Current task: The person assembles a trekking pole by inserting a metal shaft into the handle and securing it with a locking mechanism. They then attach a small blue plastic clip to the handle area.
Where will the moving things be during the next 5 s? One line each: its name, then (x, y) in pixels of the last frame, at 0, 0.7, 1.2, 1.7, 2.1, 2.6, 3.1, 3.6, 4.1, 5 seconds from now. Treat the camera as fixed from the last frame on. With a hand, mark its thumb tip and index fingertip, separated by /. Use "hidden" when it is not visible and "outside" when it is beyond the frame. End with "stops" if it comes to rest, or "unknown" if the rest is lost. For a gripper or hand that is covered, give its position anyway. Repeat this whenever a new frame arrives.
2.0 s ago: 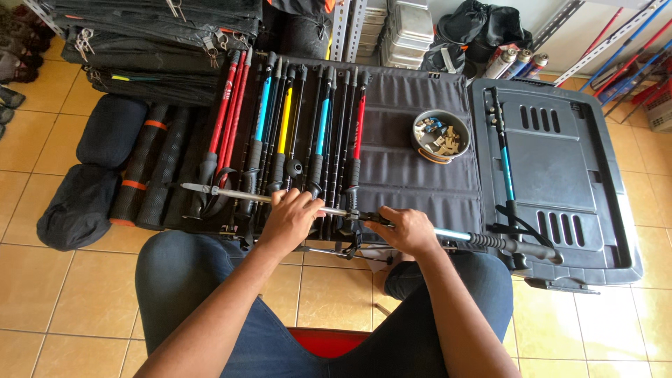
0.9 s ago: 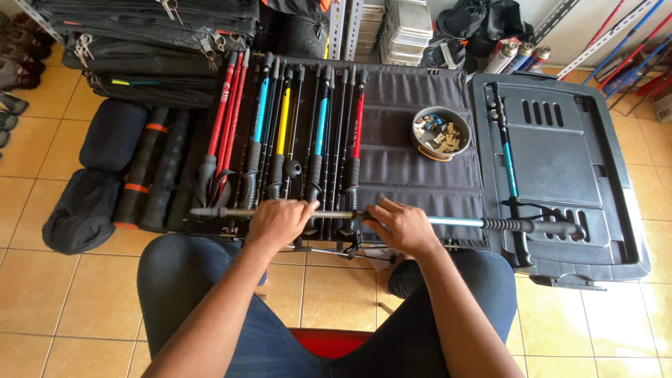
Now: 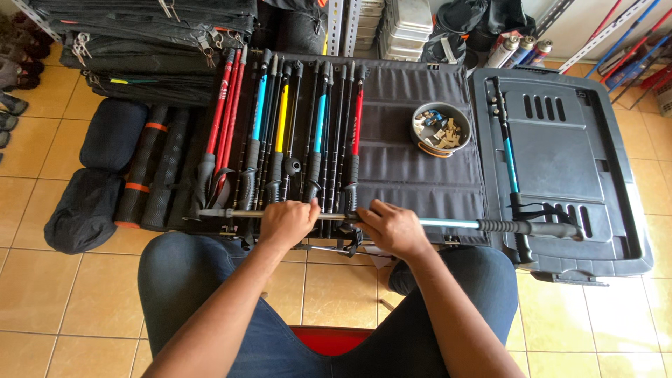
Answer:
left hand: (315, 203)/(304, 226) (293, 198)/(287, 215) (297, 198)/(289, 216) (296, 199)/(293, 217) (305, 206)/(295, 226) (300, 188)/(292, 200) (300, 202)/(291, 223) (311, 208)/(302, 224) (323, 207)/(315, 221) (292, 203)/(284, 222)

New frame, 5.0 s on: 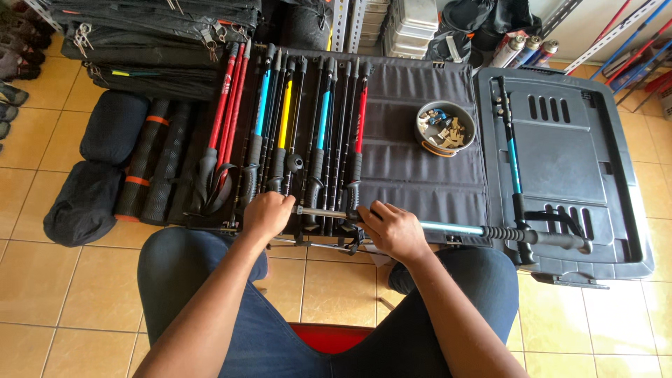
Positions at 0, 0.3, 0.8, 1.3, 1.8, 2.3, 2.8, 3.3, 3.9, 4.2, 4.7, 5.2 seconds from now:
light blue trekking pole with silver shaft and black grip: (424, 225) (424, 230) (421, 227) (419, 235) (411, 226) (409, 222) (412, 219) (413, 218) (408, 219) stops
left hand: (293, 200)/(285, 218) (301, 192)/(292, 216) (303, 201)/(295, 221) (311, 199)/(303, 221) (323, 199)/(316, 223) (326, 213)/(326, 201) (319, 208)/(319, 196) (280, 172)/(302, 162) (331, 212)/(330, 200) (333, 210)/(328, 197) (334, 214)/(334, 202) (333, 214)/(334, 203)
right hand: (361, 222)/(359, 212) (361, 225)/(361, 214) (355, 224)/(354, 213) (353, 228)/(354, 217) (346, 224)/(346, 212) (345, 219)/(349, 207) (357, 217)/(365, 198) (358, 216)/(365, 198) (356, 220)/(362, 203) (358, 217)/(361, 207) (353, 219)/(357, 209) (352, 218)/(355, 211)

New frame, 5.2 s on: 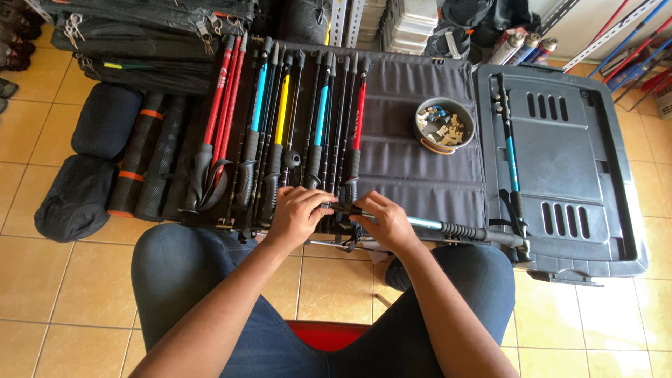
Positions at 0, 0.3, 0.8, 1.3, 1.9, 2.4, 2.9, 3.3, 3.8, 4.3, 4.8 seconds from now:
left hand: (332, 211)/(332, 200) (336, 211)/(336, 201) (324, 209)/(322, 186) (326, 205)/(323, 189) (323, 208)/(322, 197) stops
right hand: (351, 215)/(354, 208) (353, 215)/(357, 210) (353, 211)/(355, 204) (354, 205)/(356, 201) (402, 171)/(404, 171) (441, 121)/(443, 113) (429, 131)/(435, 121) (436, 128)/(439, 126) (431, 133)/(429, 118) (432, 132)/(432, 125) (433, 130)/(439, 124)

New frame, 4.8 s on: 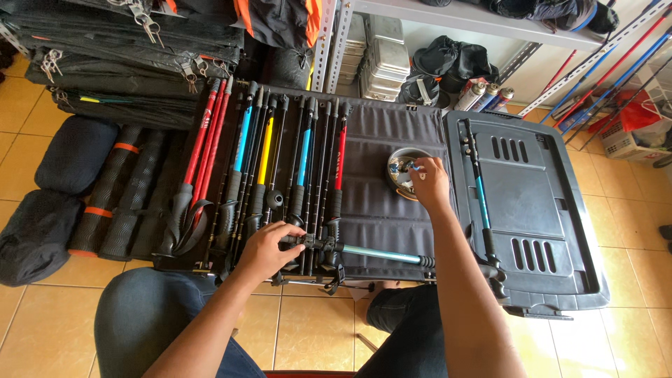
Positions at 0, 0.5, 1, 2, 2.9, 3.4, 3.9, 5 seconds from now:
small blue plastic clip: (417, 168) (400, 177) (380, 193) (363, 205) stops
right hand: (411, 171)/(416, 166) (389, 178)/(396, 176) (370, 194)/(376, 191) (395, 164)/(397, 165) (398, 187)/(402, 191) (404, 175)/(399, 157) (401, 173)/(401, 160) (408, 171)/(402, 159)

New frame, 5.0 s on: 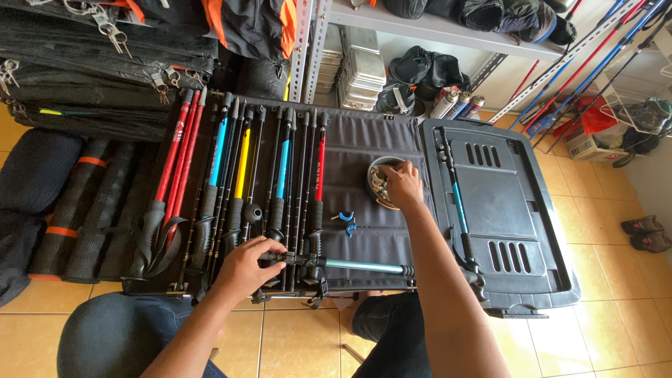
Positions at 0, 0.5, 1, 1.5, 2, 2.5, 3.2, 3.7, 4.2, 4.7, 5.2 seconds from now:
small blue plastic clip: (344, 217) (344, 217) (344, 217) (335, 239) (324, 263) hidden hidden hidden hidden hidden (312, 271)
left hand: (283, 267)/(284, 254) (284, 267)/(283, 254) (284, 267)/(285, 253) (284, 266)/(285, 251) (287, 267)/(285, 250) (295, 265)/(298, 250) (304, 275)/(303, 251) (309, 272)/(300, 255) (303, 267)/(300, 255) stops
right hand: (388, 181)/(381, 169) (386, 186)/(385, 180) (363, 195)/(360, 191) (336, 229)/(338, 221) (318, 270)/(321, 259) (311, 268)/(316, 263) (314, 264)/(317, 261) (316, 261)/(319, 261) (323, 259)/(320, 262) (316, 264)/(318, 267) (314, 276)/(317, 266)

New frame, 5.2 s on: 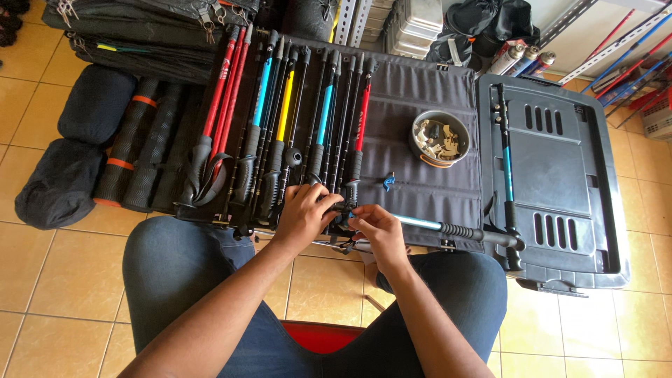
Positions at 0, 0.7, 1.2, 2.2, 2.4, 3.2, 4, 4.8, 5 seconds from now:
left hand: (335, 212)/(338, 201) (336, 213)/(338, 201) (336, 214)/(338, 204) (347, 219)/(343, 203) (345, 219)/(343, 202) (343, 217)/(346, 203) (342, 212)/(346, 203) (350, 219)/(350, 204) (352, 220)/(349, 206)
right hand: (351, 221)/(354, 212) (352, 217)/(358, 208) (357, 210)/(357, 208) (348, 217)/(354, 205) (348, 217)/(355, 204) (352, 222)/(357, 206) (350, 219)/(361, 229) (351, 215)/(355, 231) (364, 208)/(364, 225)

